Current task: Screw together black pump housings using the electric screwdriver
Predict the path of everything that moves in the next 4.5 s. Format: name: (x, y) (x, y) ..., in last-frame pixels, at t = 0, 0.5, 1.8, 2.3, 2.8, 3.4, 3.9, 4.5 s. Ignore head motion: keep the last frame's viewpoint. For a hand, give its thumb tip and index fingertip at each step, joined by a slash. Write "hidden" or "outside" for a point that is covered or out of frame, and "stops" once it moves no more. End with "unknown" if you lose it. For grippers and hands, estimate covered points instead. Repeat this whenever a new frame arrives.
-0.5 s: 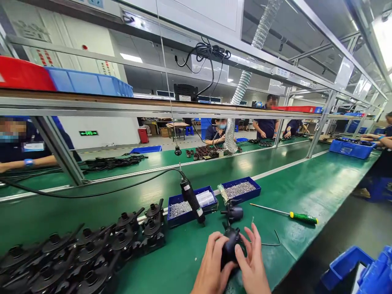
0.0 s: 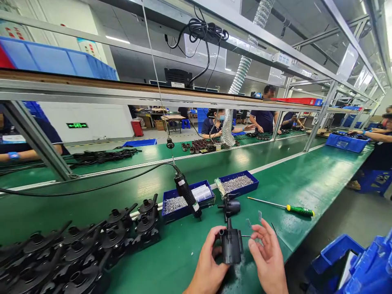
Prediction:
black pump housing: (231, 245) (230, 247) hidden hidden hidden (223, 266) stops
black pump housing: (232, 207) (232, 207) (232, 207) (232, 207) (232, 207) (233, 208) (219, 227) (222, 233)
small white label sticker: (249, 222) (235, 253) hidden hidden hidden (233, 260) stops
small white label sticker: (260, 216) (243, 215) hidden hidden hidden (250, 193) (239, 211) (222, 240)
left hand: (235, 257)/(227, 233) (234, 256)/(229, 234) (181, 242)/(182, 233) unknown
right hand: (252, 240)/(260, 222) (239, 239)/(245, 220) unknown

